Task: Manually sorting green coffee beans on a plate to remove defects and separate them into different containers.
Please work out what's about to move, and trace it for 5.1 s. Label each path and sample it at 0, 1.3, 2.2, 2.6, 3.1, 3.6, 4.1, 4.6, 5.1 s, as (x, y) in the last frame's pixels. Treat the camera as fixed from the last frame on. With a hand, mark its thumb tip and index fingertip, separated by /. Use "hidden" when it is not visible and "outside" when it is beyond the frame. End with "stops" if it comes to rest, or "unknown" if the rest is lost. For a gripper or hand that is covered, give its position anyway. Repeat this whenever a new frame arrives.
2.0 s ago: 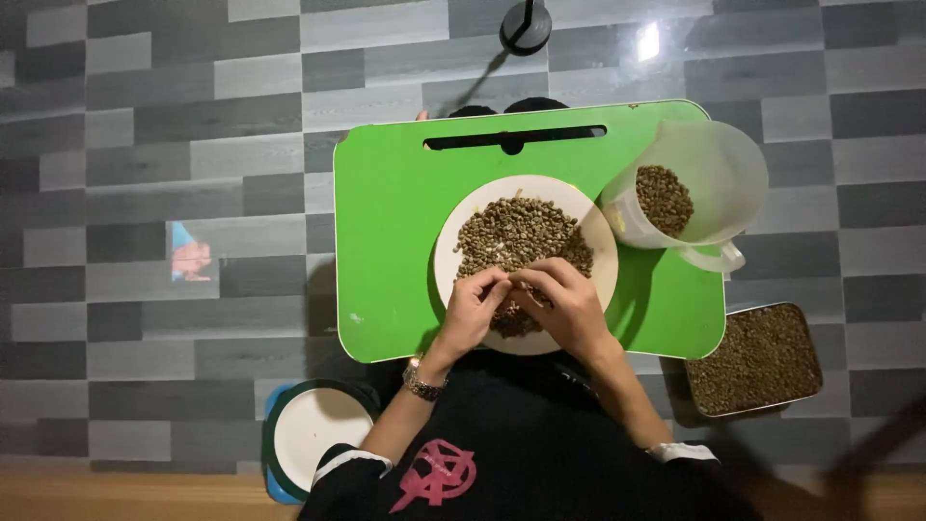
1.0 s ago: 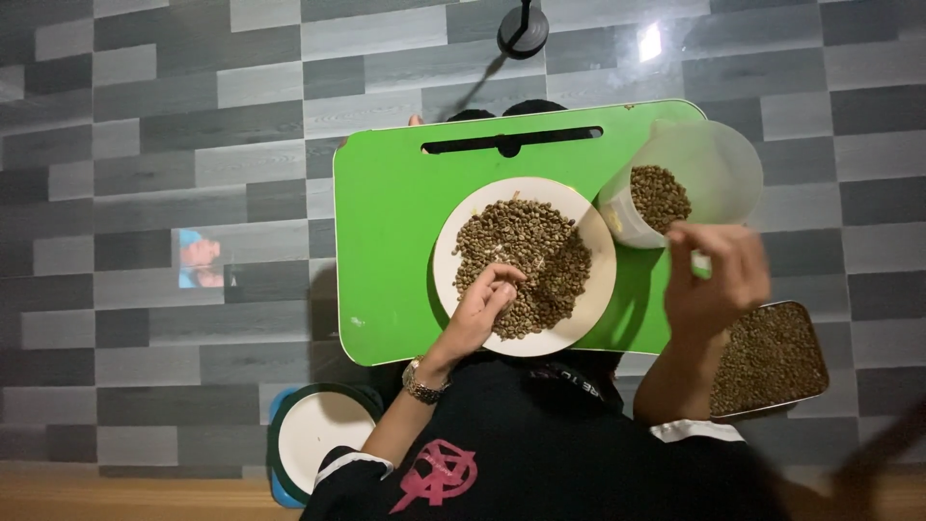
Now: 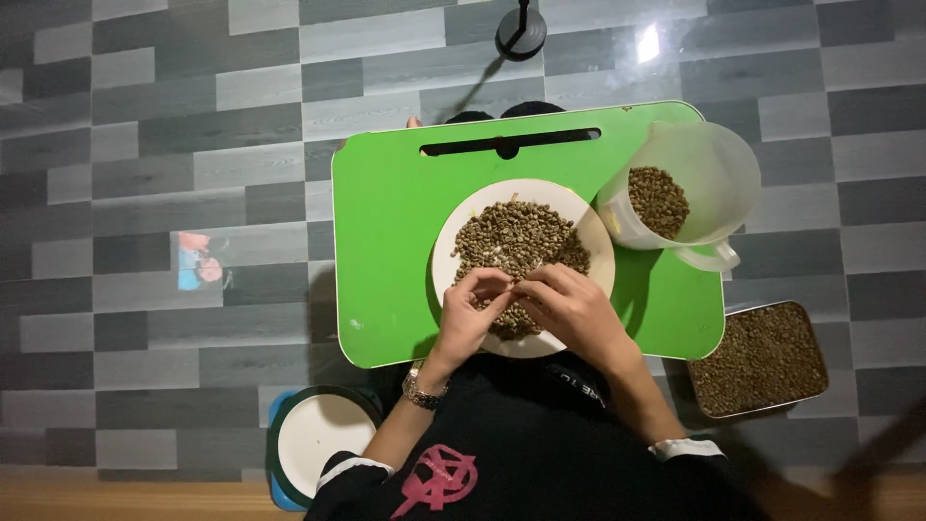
left hand: (517, 294)/(513, 276) (495, 278)/(519, 270) (503, 289)/(522, 270) (508, 278)/(528, 272) (526, 266)/(534, 264) (523, 240)/(532, 225) (530, 231)/(534, 217) (659, 212)/(668, 208) (513, 200)/(513, 189)
right hand: (521, 294)/(519, 288) (583, 278)/(585, 270) (529, 287)/(540, 281) (533, 281)/(546, 280) (537, 262)/(547, 257) (529, 255)/(540, 254) (521, 253)/(534, 246) (544, 226)/(541, 218) (547, 265)/(542, 257)

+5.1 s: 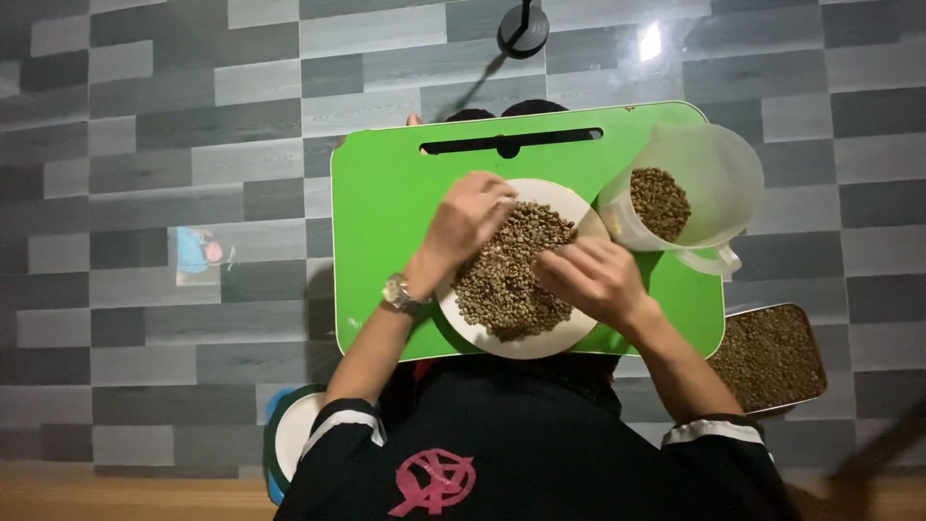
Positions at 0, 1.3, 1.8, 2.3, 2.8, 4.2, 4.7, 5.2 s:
left hand: (512, 201)/(513, 190) (507, 241)/(502, 227) (506, 235)/(501, 227) (509, 277)/(502, 254) (507, 279)/(501, 264) (523, 291)/(526, 291) (522, 290)/(521, 291) (513, 288)/(516, 299)
right hand: (546, 266)/(541, 258) (516, 279)/(519, 268) (514, 279)/(523, 277) (526, 275)/(532, 274) (636, 225)/(654, 230) (531, 282)/(526, 281) (543, 284)/(543, 284) (690, 207)/(707, 200)

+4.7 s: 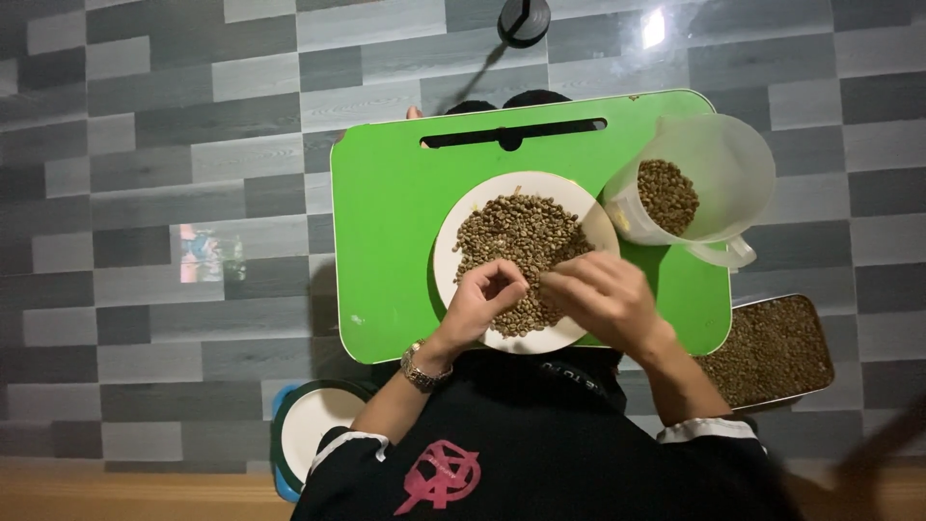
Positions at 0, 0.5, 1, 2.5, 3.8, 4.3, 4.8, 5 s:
left hand: (527, 286)/(526, 287) (518, 285)/(520, 296) (534, 301)/(524, 302) (494, 285)/(511, 278) (509, 267)/(505, 255) (504, 266)/(508, 251) stops
right hand: (548, 280)/(548, 280) (700, 200)/(719, 192) (535, 289)/(528, 289) (534, 303)/(532, 263) (544, 280)/(544, 276) (656, 229)/(667, 233) (726, 210)/(728, 215) (729, 203)/(736, 208)

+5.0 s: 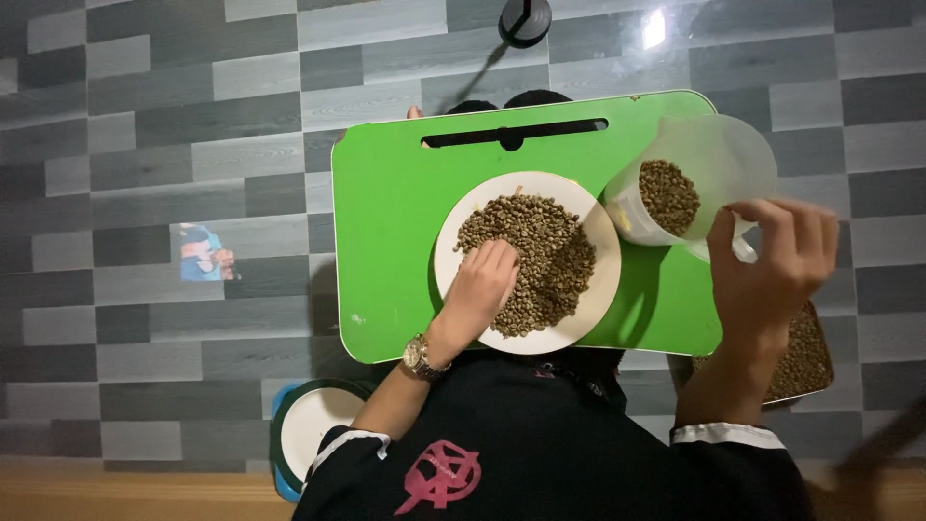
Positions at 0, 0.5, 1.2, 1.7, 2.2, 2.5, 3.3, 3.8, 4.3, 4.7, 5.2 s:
left hand: (512, 265)/(514, 254) (507, 266)/(505, 270) (588, 275)/(578, 266) (669, 221)/(676, 214) (666, 209)/(696, 204) (615, 221)/(631, 202) (514, 306)/(514, 292) (515, 299)/(512, 290) (484, 290)/(505, 275) (492, 287)/(506, 276) (494, 294)/(509, 282)
right hand: (731, 203)/(738, 207) (539, 295)/(541, 249) (540, 279)/(552, 284) (546, 288)/(557, 291) (549, 300)/(563, 303) (634, 267)/(627, 262) (718, 205)/(719, 204) (731, 216)/(767, 198) (725, 229)/(775, 205) (703, 248)/(759, 229) (705, 262)/(749, 249)

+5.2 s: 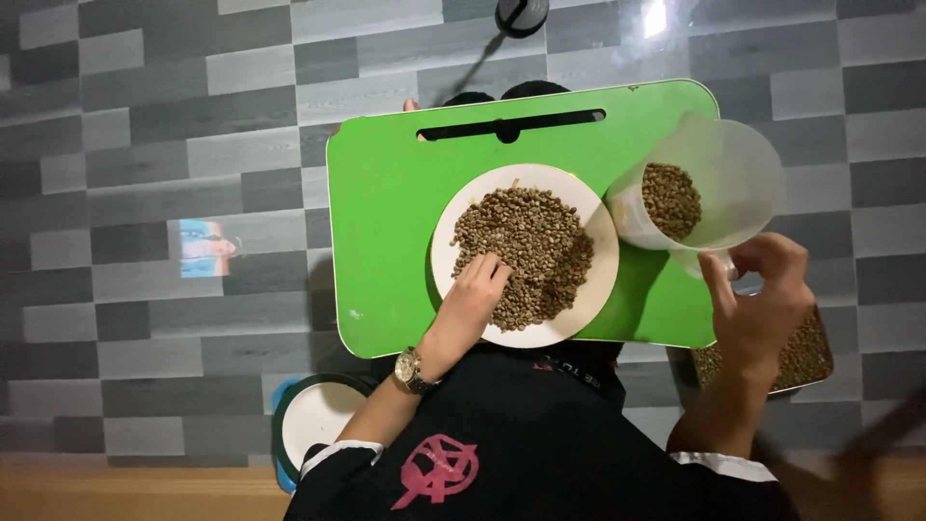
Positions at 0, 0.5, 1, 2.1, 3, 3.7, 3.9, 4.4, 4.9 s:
left hand: (491, 284)/(507, 271) (492, 285)/(514, 268) (501, 278)/(520, 265) (523, 258)/(520, 254) (526, 259)/(525, 250) (523, 264)/(525, 259) (525, 266)/(526, 261) (517, 263)/(522, 260) (516, 268)/(520, 263)
right hand: (707, 251)/(753, 239) (712, 246)/(751, 232) (557, 287)/(572, 240) (532, 264)/(535, 261) (530, 258)/(530, 257) (683, 224)/(674, 245) (690, 217)/(682, 200) (512, 267)/(528, 277) (578, 253)/(573, 289)

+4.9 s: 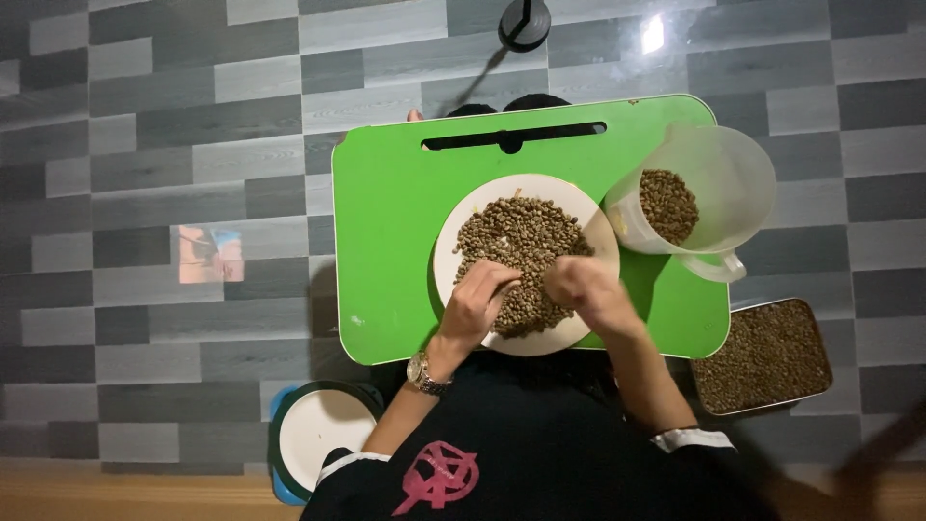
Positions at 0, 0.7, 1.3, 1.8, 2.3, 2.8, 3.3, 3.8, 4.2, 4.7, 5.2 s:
left hand: (518, 279)/(522, 274) (519, 282)/(518, 277) (519, 284)/(522, 290) (521, 295)/(530, 288) (531, 299)/(531, 299) (533, 305)/(527, 312) (533, 310)/(530, 295) (524, 303)/(524, 293) (522, 289)/(516, 269) (525, 287)/(537, 269) (510, 277)/(519, 252)
right hand: (578, 265)/(573, 300) (532, 283)/(530, 276) (524, 284)/(518, 284) (696, 222)/(708, 234) (557, 284)/(557, 267) (531, 302)/(525, 298) (578, 278)/(576, 274) (696, 213)/(699, 232) (532, 287)/(530, 280) (539, 277)/(534, 278) (681, 218)/(692, 232)

